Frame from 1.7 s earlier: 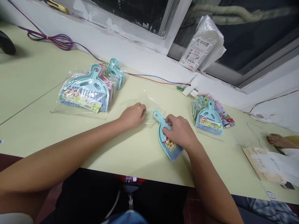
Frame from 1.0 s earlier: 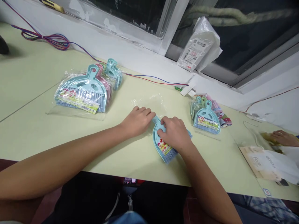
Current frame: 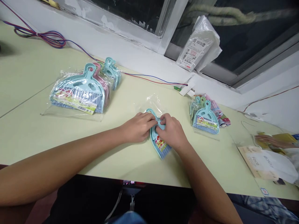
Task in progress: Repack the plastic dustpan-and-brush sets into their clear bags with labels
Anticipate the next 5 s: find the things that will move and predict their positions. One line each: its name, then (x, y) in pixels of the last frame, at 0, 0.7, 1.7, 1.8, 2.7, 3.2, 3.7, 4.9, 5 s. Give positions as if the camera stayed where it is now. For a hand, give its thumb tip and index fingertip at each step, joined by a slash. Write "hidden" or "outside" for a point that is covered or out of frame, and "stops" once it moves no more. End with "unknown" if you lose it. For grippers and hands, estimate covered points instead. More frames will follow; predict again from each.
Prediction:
light blue dustpan and brush set: (160, 136) (159, 135) (155, 130) (154, 130) (148, 123) (147, 123) (148, 125) (143, 113) (143, 113)
clear plastic bag: (150, 108) (145, 118) (146, 119) (145, 119) (142, 119) (142, 118) (144, 121) (143, 115) (144, 116)
left hand: (148, 128)/(156, 126) (137, 104)/(137, 102) (139, 113)/(140, 114) (138, 112)/(139, 112) (133, 104)/(133, 105) (131, 104)/(132, 103) (135, 105)/(134, 104) (127, 96)/(126, 97) (127, 97)/(126, 97)
right hand: (159, 126)/(159, 119) (157, 127)/(155, 119) (154, 126)/(153, 119) (155, 126)/(153, 119) (157, 121)/(154, 119) (159, 121)/(155, 121) (167, 113)/(163, 114) (161, 123)/(160, 121) (163, 123)/(163, 121)

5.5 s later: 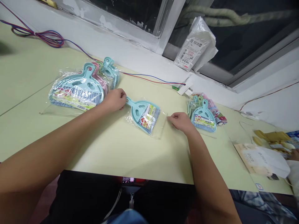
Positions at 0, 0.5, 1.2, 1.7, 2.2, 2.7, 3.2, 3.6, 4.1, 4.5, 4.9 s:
left hand: (126, 98)/(126, 99) (126, 98)/(127, 100) (141, 106)/(144, 104) (141, 113)/(150, 109) (144, 115)/(150, 112) (144, 114)/(150, 110) (144, 114)/(150, 108) (144, 114)/(149, 108) (145, 114)/(151, 109) (143, 115)/(149, 112) (142, 105)/(147, 99)
right hand: (167, 119)/(169, 122) (156, 123)/(152, 125) (156, 122)/(151, 122) (156, 122)/(151, 123) (157, 117)/(153, 116) (155, 115)/(152, 114) (154, 116)/(153, 115) (153, 116)/(152, 115) (153, 116)/(152, 115) (155, 117)/(153, 115) (170, 111)/(168, 112)

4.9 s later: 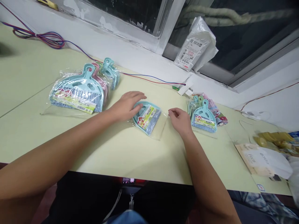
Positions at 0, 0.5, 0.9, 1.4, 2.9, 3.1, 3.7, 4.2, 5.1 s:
light blue dustpan and brush set: (146, 116) (144, 116) (144, 115) (143, 119) (132, 86) (134, 86) (133, 84) stops
clear plastic bag: (149, 119) (146, 118) (146, 118) (144, 122) (131, 89) (133, 88) (132, 86) stops
left hand: (142, 105)/(147, 99) (128, 99)/(126, 99) (127, 99)/(127, 100) (130, 100)/(130, 100) (148, 71)/(145, 71) (147, 104)/(144, 101) (140, 106)/(139, 99) (142, 106)/(141, 103) (144, 106)/(143, 106)
right hand: (170, 112)/(168, 113) (165, 119)/(167, 116) (166, 121)/(168, 124) (158, 131)/(162, 136) (162, 128)/(161, 130) (162, 129)/(161, 131) (162, 130)/(161, 131) (170, 125)/(165, 127) (169, 124)/(165, 126)

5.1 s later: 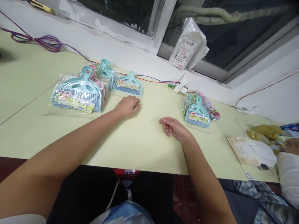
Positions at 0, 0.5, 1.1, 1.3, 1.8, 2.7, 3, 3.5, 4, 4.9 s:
light blue dustpan and brush set: (198, 114) (198, 114) (199, 109) (197, 109) (152, 112) (148, 112) (150, 112) (152, 111) stops
clear plastic bag: (198, 117) (198, 117) (200, 111) (198, 111) (151, 113) (147, 114) (149, 114) stops
colorful paper label: (199, 118) (199, 118) (182, 117) (176, 117) (160, 115) (152, 115) (154, 114) (156, 113) stops
left hand: (140, 105)/(140, 104) (140, 106)/(140, 107) (141, 108)/(141, 111) (141, 109)/(142, 112) (143, 98)/(140, 96) (132, 93)/(133, 94) (140, 97)/(135, 91) (137, 111)/(136, 89) (138, 109)/(139, 90) (139, 109)/(140, 91)
right hand: (163, 121)/(160, 122) (171, 115)/(171, 118) (189, 112)/(192, 112) (190, 113)/(190, 114) (150, 125)/(147, 126) (156, 115)/(155, 116) (156, 116)/(155, 114) (160, 117)/(159, 114) (159, 115)/(158, 114) (158, 115)/(159, 113)

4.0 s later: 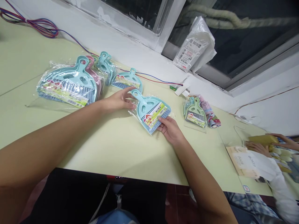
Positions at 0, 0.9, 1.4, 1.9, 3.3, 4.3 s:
light blue dustpan and brush set: (151, 112) (152, 112) (154, 113) (174, 105) (168, 108) (167, 109)
clear plastic bag: (149, 114) (149, 114) (144, 109) (135, 99) (134, 118) (132, 127)
colorful paper label: (155, 115) (156, 116) (157, 115) (179, 108) (172, 110) (172, 110)
left hand: (136, 108)/(138, 89) (137, 109)/(140, 89) (132, 101)/(133, 88) (120, 94)/(124, 86) (138, 109)/(138, 98) (142, 119)/(144, 108)
right hand: (158, 118)/(157, 115) (157, 117)/(158, 115) (158, 117)/(159, 115) (177, 111)/(179, 109) (171, 113)/(173, 111) (170, 112)/(173, 111)

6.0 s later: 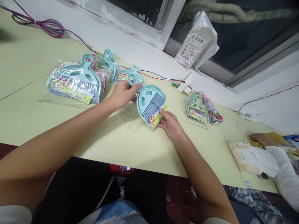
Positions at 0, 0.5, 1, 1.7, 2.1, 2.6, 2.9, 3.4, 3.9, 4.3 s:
light blue dustpan and brush set: (149, 101) (136, 84) (140, 89) (142, 105) (147, 115) (149, 117) (151, 121) (154, 124) (156, 131) (156, 132)
colorful paper label: (158, 116) (167, 111) (163, 105) (162, 100) stops
left hand: (142, 84)/(139, 92) (123, 70)/(122, 77) (128, 75)/(126, 80) (134, 84)/(133, 86) (147, 93)/(147, 97) (149, 94)/(150, 98) (154, 98)/(154, 101) (159, 103)/(155, 102) (162, 113)/(160, 99) (163, 115)/(161, 101)
right hand: (159, 109)/(160, 112) (174, 104)/(174, 103) (156, 115)/(161, 108) (177, 110)/(173, 103) (154, 117)/(152, 111) (155, 117)/(153, 111) (153, 118)/(153, 114) (154, 120)/(157, 116) (158, 122)/(163, 120) (160, 124)/(164, 121)

